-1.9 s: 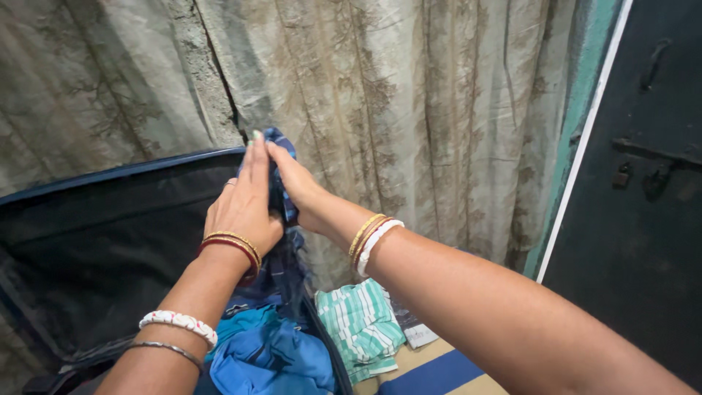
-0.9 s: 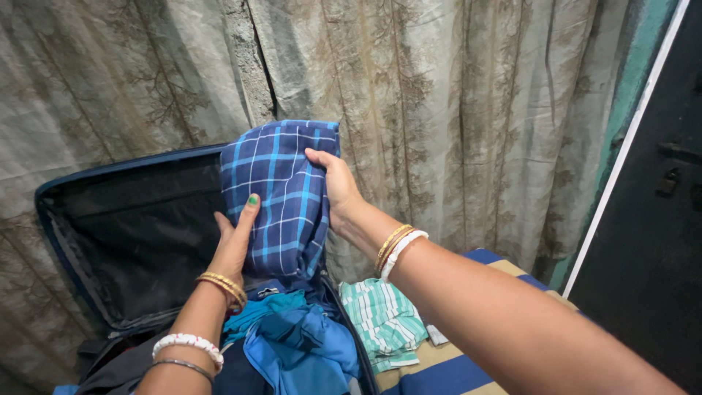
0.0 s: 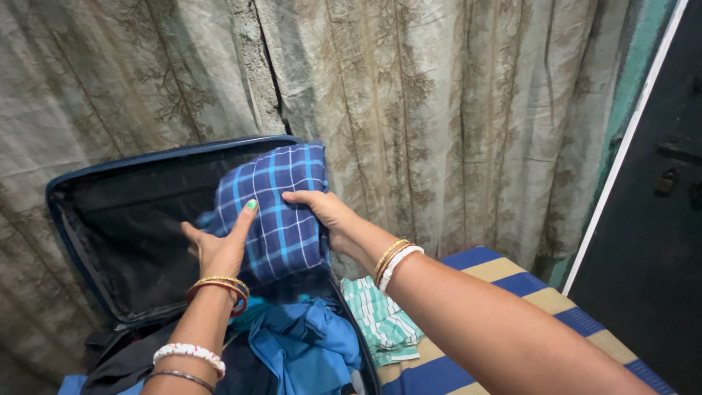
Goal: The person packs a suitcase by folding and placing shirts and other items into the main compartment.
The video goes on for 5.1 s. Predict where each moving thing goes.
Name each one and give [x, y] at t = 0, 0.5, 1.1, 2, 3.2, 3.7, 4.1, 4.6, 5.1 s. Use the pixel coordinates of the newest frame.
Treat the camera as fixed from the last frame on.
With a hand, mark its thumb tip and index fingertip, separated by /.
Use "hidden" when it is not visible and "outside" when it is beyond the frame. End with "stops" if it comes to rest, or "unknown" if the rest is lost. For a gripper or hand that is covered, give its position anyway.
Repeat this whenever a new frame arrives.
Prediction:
navy plaid garment: [274, 214] [282, 224] [288, 231] [385, 243] [446, 343] [451, 342] [446, 342] [443, 347] [396, 374]
left hand: [251, 206]/[183, 223] [263, 212]/[178, 190] [260, 215]/[268, 212] [327, 225]/[333, 226] [395, 351]/[368, 342] outside/[405, 337] outside/[403, 342] [418, 386]/[398, 336] [390, 322]/[387, 306]
right hand: [284, 196]/[278, 200] [296, 200]/[287, 201] [298, 198]/[289, 209] [362, 232]/[356, 225] [440, 348]/[443, 329] [420, 361]/[412, 330] [419, 376]/[410, 335] [412, 362]/[407, 330] [389, 315]/[387, 299]

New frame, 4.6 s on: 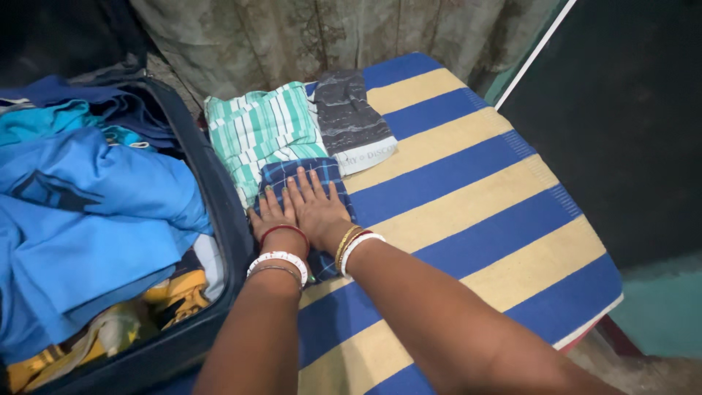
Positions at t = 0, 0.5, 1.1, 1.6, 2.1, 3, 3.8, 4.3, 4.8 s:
navy plaid garment: [307, 214] outside stops
blue polo shirt with black panels: [93, 225] [93, 225] [77, 219] [81, 227] outside outside hidden outside outside
left hand: [305, 243]/[282, 189] [246, 175]/[243, 152] [73, 211]/[29, 179] [69, 224]/[46, 196] outside unknown
right hand: [293, 221]/[289, 182] [241, 166]/[239, 141] [55, 201]/[36, 168] [54, 188]/[42, 174] outside unknown

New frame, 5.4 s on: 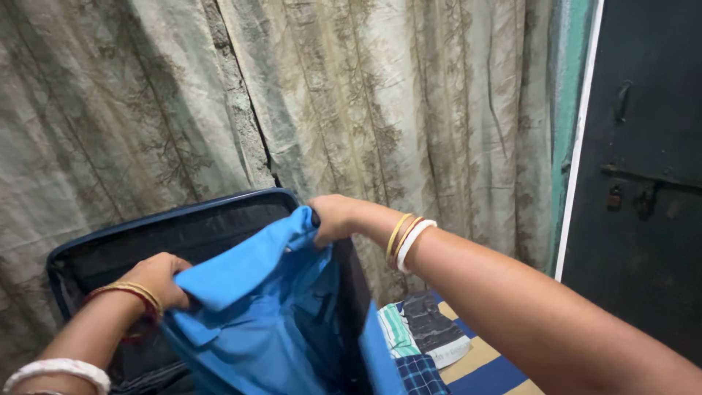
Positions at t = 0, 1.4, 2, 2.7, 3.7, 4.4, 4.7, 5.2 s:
blue polo shirt with black panels: [280, 313] [265, 296] [284, 341] [276, 341] [273, 294] [296, 265] [315, 248] [281, 248]
left hand: [188, 307]/[195, 281] [174, 241]/[190, 237] [208, 286]/[237, 291] [216, 283]/[229, 287] [230, 198]/[238, 192] [262, 271]/[261, 256] [261, 286]/[265, 274] [179, 241]/[176, 236]
right hand: [317, 246]/[310, 220] [291, 207]/[287, 209] [299, 247]/[287, 266] [291, 233]/[284, 228] [236, 185]/[231, 184] [250, 162]/[248, 171] [295, 132]/[292, 144] [287, 136]/[271, 165]

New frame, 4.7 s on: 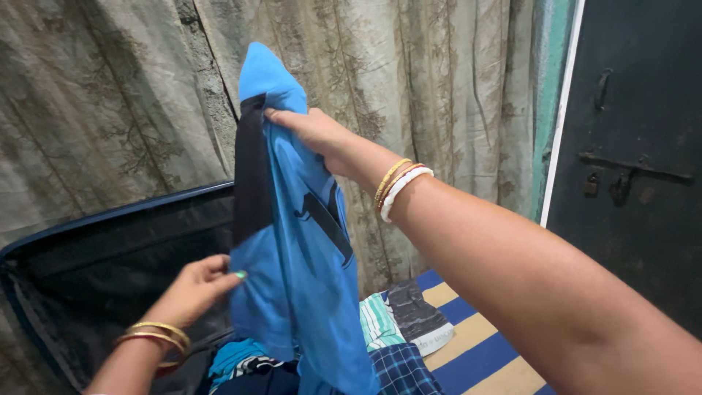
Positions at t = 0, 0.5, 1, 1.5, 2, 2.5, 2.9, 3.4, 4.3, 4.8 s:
blue polo shirt with black panels: [294, 236] [258, 237] [279, 262] [246, 253] [204, 240] [241, 281] [234, 288] [239, 284] [230, 294] [216, 292]
left hand: [238, 277]/[242, 264] [148, 232]/[145, 227] [253, 253]/[275, 252] [173, 167]/[203, 161] [84, 131]/[111, 126] [177, 230]/[193, 217] [157, 214]/[152, 203] [144, 206]/[145, 184] [146, 194]/[169, 194] [79, 200]/[125, 196]
right hand: [269, 114]/[266, 127] [260, 118]/[244, 149] [264, 113]/[244, 144] [230, 155]/[224, 181] [195, 168]/[190, 188] [224, 180]/[220, 190] [237, 195]/[239, 193] [233, 194]/[224, 179] [217, 183]/[230, 164] [221, 258]/[216, 250]

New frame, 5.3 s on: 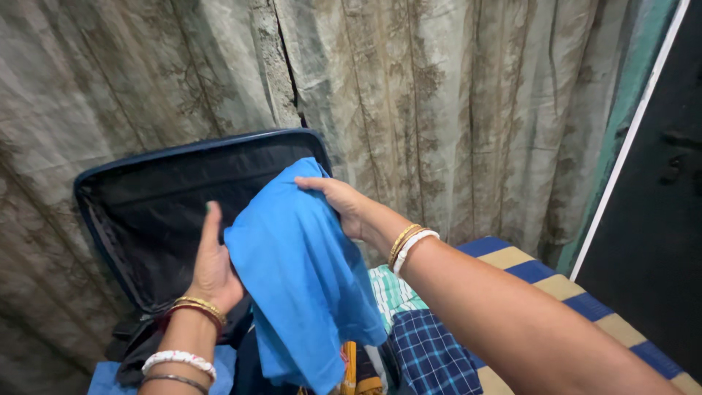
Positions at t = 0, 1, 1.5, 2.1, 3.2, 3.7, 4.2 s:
blue polo shirt with black panels: [302, 269] [294, 270] [291, 271] [293, 284] [316, 273] [296, 270] [257, 266]
left hand: [217, 208]/[267, 217] [245, 230]/[249, 226] [247, 233]/[251, 208] [257, 243]/[260, 236] [312, 258]/[284, 225] [262, 234]/[275, 234] [230, 240]/[249, 237]
right hand: [297, 183]/[288, 198] [302, 197]/[294, 191] [312, 225]/[289, 189] [319, 237]/[312, 220] [299, 214]/[309, 207] [268, 192]/[260, 210] [295, 201]/[282, 188]

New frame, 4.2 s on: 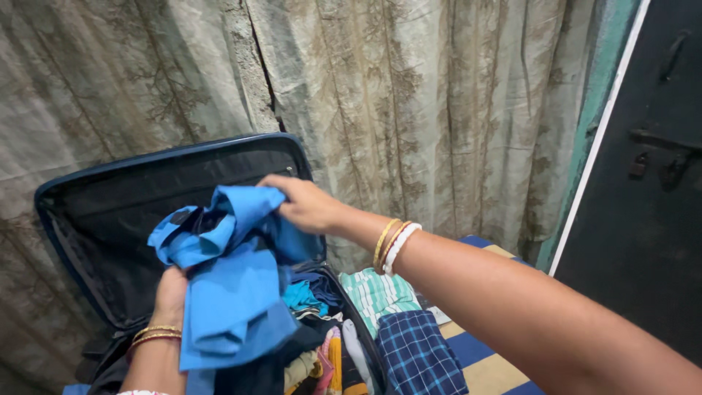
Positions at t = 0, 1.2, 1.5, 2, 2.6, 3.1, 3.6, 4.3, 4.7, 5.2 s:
blue polo shirt with black panels: [233, 274] [310, 215] [326, 214] [310, 244] [324, 249] [311, 250] [295, 261] [309, 279] [307, 270] [315, 263]
left hand: [203, 249]/[224, 245] [243, 207]/[240, 196] [283, 193]/[247, 147] [275, 167]/[273, 157] [271, 212]/[262, 203] [288, 221]/[298, 218] [237, 195]/[263, 191] [282, 252]/[277, 246] [283, 245]/[275, 234] [310, 253]/[237, 206]
right hand: [270, 205]/[256, 192] [298, 140]/[290, 125] [307, 140]/[297, 122] [298, 173]/[292, 143] [296, 149]/[303, 130] [288, 139]/[290, 144] [307, 202]/[296, 208] [331, 220]/[345, 196] [328, 222]/[321, 197] [316, 202]/[312, 183]

